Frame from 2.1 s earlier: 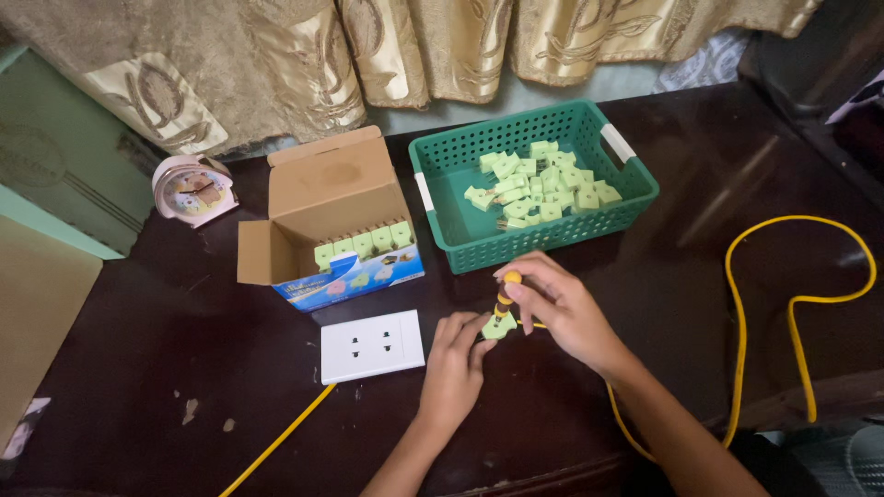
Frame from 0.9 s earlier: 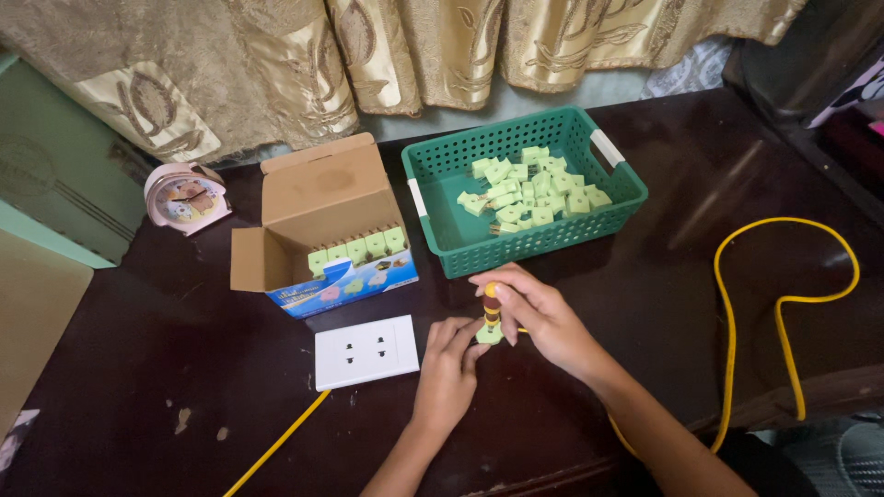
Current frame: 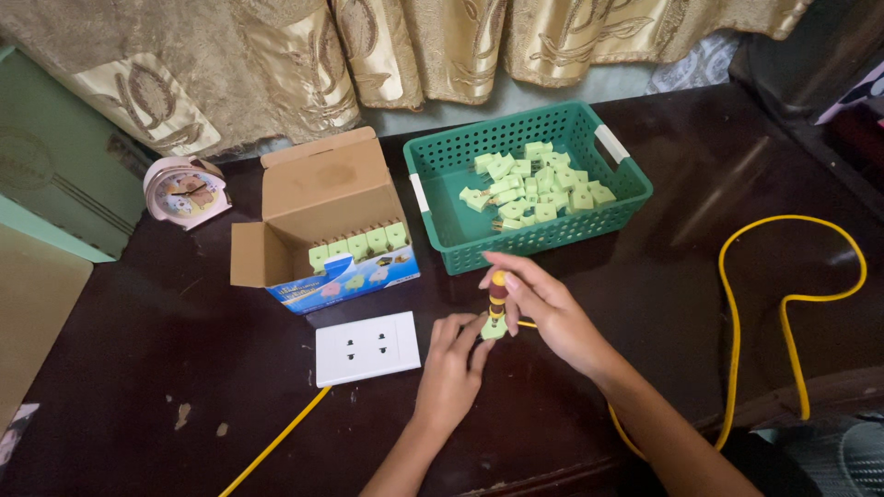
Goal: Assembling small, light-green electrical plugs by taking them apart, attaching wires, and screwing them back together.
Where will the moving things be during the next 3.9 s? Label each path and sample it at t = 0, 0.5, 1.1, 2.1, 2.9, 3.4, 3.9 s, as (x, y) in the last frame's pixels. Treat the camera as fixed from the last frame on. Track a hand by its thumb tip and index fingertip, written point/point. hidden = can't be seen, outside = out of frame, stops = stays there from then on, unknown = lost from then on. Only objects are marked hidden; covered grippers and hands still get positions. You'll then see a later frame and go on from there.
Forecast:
yellow and maroon screwdriver: (497, 295) (500, 299) (511, 294) (515, 294) (504, 295) (517, 281) (517, 287)
light-green plug cover half: (493, 329) (496, 327) (496, 326) (495, 327) (494, 326) (496, 328) (506, 342)
light-green plug base half: (493, 333) (496, 331) (496, 330) (495, 331) (494, 331) (496, 334) (506, 348)
left hand: (491, 341)/(489, 312) (493, 341)/(489, 311) (492, 341)/(489, 311) (493, 342)/(490, 312) (491, 342)/(481, 304) (492, 343)/(480, 307) (505, 359)/(491, 323)
right hand: (509, 280)/(484, 258) (494, 294)/(493, 292) (500, 289)/(507, 272) (501, 291)/(512, 285) (499, 293)/(497, 284) (527, 262)/(527, 258) (522, 261)/(525, 268)

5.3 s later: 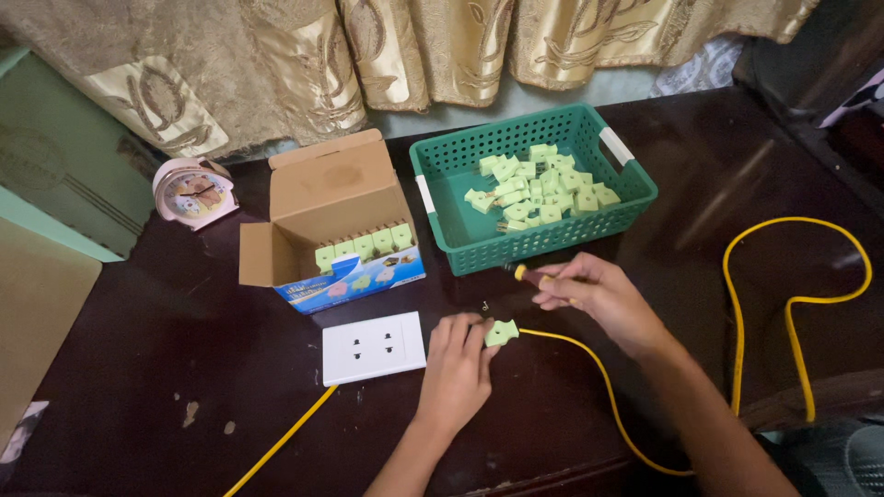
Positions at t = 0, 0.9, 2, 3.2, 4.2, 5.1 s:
yellow and maroon screwdriver: (533, 277) (563, 284) (571, 285) stops
brass plug prong: hidden hidden hidden (490, 354) (492, 351) (495, 332)
brass plug prong: hidden hidden hidden (491, 344) (492, 341) (492, 324)
left hand: (492, 346)/(491, 324) (495, 346)/(494, 326) (490, 335)/(489, 321) (465, 357)/(497, 331) (513, 361)/(495, 336) (477, 332)/(486, 331)
right hand: (546, 289)/(558, 290) (566, 299)/(565, 276) (526, 337)/(535, 342) (527, 344)/(537, 347) (530, 338)/(542, 346) (547, 324)/(549, 332)

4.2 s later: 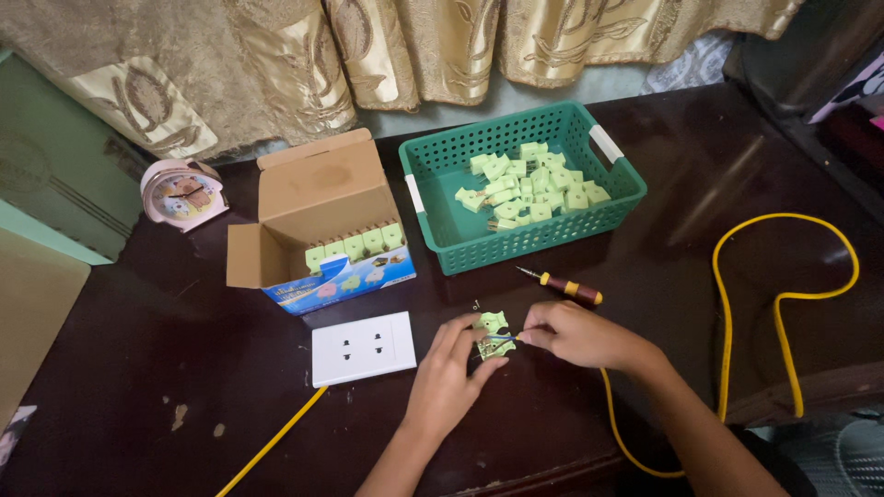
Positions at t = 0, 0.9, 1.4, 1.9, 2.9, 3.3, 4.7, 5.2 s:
yellow and maroon screwdriver: (564, 286) (564, 286) (564, 286) (564, 286) (564, 286) (564, 286) (504, 313) (501, 316)
brass plug prong: (483, 349) (487, 330) (491, 336) (492, 335) (487, 336) (468, 309) (453, 298) (446, 299)
brass plug prong: (483, 340) (484, 322) (480, 331) (462, 323) hidden hidden hidden (452, 320)
left hand: (505, 360)/(487, 334) (468, 331)/(477, 330) (469, 332)/(477, 340) (456, 333)/(463, 334) (479, 337)/(480, 336) (454, 321)/(460, 319) (449, 318)/(447, 313) (434, 315)/(432, 294)
right hand: (522, 336)/(534, 344) (538, 322)/(541, 330) (534, 327)/(539, 335) (535, 323)/(538, 331) (527, 328)/(529, 335) (597, 261)/(598, 259) (491, 324)/(494, 314) (489, 329)/(494, 316)

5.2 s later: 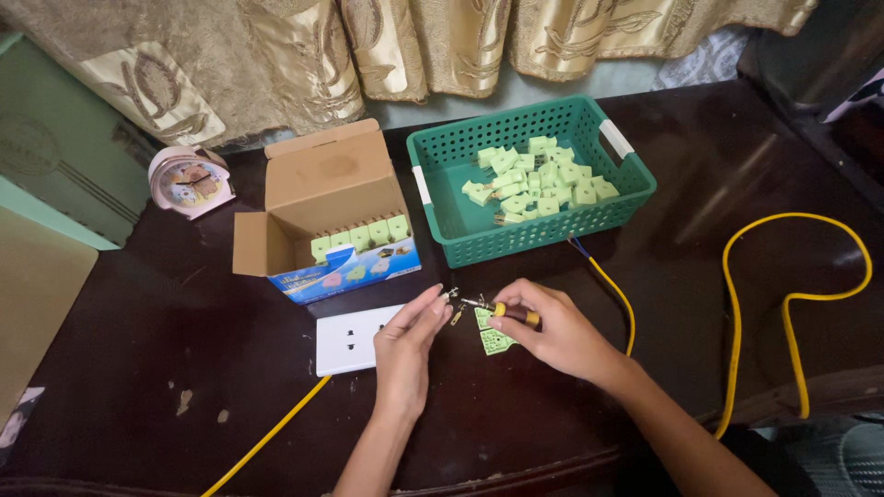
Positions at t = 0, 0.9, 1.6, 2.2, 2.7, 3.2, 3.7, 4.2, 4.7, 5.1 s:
brass plug prong: (452, 293) (458, 294) (467, 309) (471, 310) stops
left hand: (440, 308)/(438, 288) (452, 313)/(452, 296) (467, 323)/(467, 311) (472, 326)/(472, 313) (474, 325)/(475, 314) stops
right hand: (494, 324)/(499, 312) (495, 321)/(501, 309) (505, 318)/(501, 314) (507, 322)/(504, 319) (502, 336)/(518, 318) (506, 311)/(516, 332) (502, 340)/(520, 318) (507, 318)/(505, 323) (511, 303)/(493, 299) (504, 332)/(520, 323)

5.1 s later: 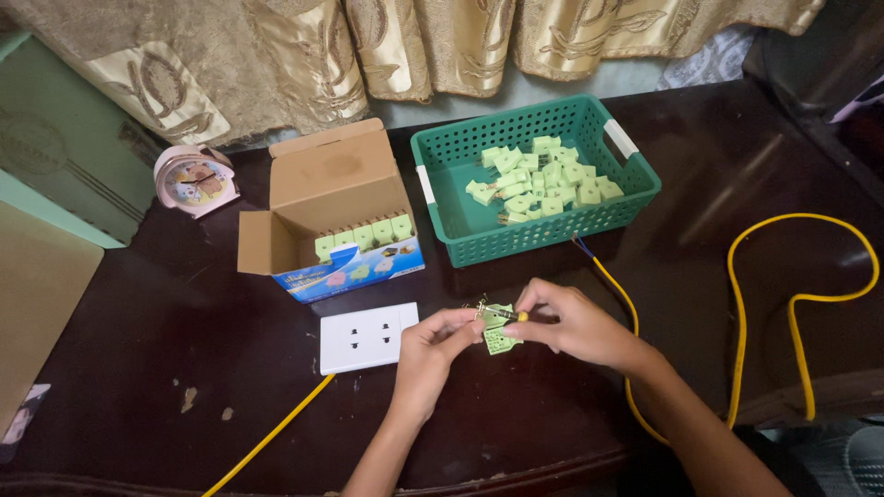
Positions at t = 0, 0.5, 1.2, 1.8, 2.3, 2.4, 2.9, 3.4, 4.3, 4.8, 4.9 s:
yellow and maroon screwdriver: (525, 316) (521, 318) (513, 313) (524, 315) (511, 316) (511, 316) (512, 313) (515, 300) stops
brass plug prong: (481, 312) (481, 313) (478, 312) (481, 313) (480, 313) (480, 313) (479, 312) (484, 321) (489, 334) stops
left hand: (480, 325)/(483, 316) (480, 325)/(483, 316) (479, 325)/(480, 315) (480, 327)/(483, 317) (479, 327)/(482, 317) (479, 327)/(483, 318) (479, 325)/(481, 316) (479, 327)/(477, 323) (467, 346)/(485, 338) (473, 344)/(489, 339) (477, 338)/(484, 338)
right hand: (509, 331)/(524, 322) (513, 302)/(536, 341) (508, 322)/(514, 326) (506, 336)/(517, 314) (513, 319)/(523, 332) (512, 317)/(523, 333) (510, 314)/(521, 331) (518, 304)/(527, 314) (518, 303)/(531, 311) (514, 308)/(526, 315) (513, 308)/(528, 317)

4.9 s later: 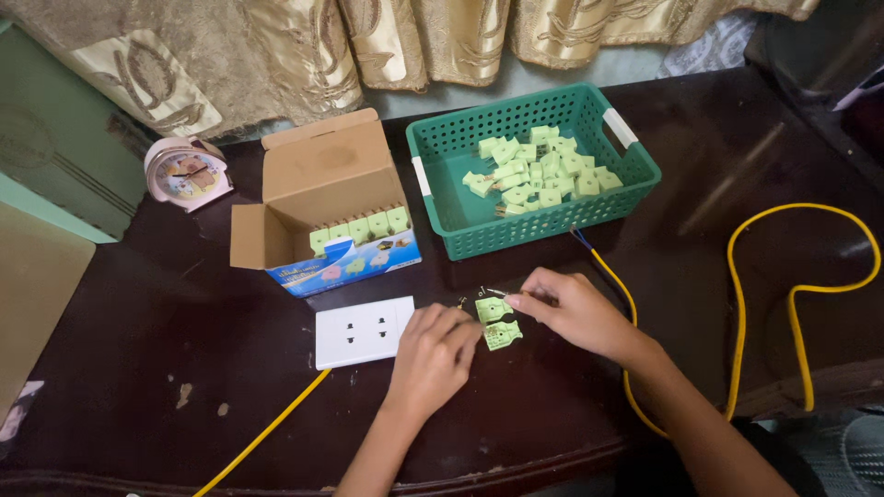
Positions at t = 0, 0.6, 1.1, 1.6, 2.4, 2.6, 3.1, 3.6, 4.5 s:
left hand: (473, 331)/(481, 331) (460, 312)/(452, 318) (446, 308)/(453, 309) (461, 307)/(467, 293) (473, 314)/(473, 300) (474, 317)/(474, 304) (474, 317)/(474, 305) (475, 318)/(476, 306) (475, 319)/(479, 311)
right hand: (510, 301)/(526, 310) (505, 308)/(521, 315) (506, 313)/(508, 313) (507, 313)/(506, 308) (502, 319)/(496, 298) (507, 324)/(515, 307) (511, 298)/(502, 306) (507, 321)/(513, 314) (503, 323)/(518, 323)

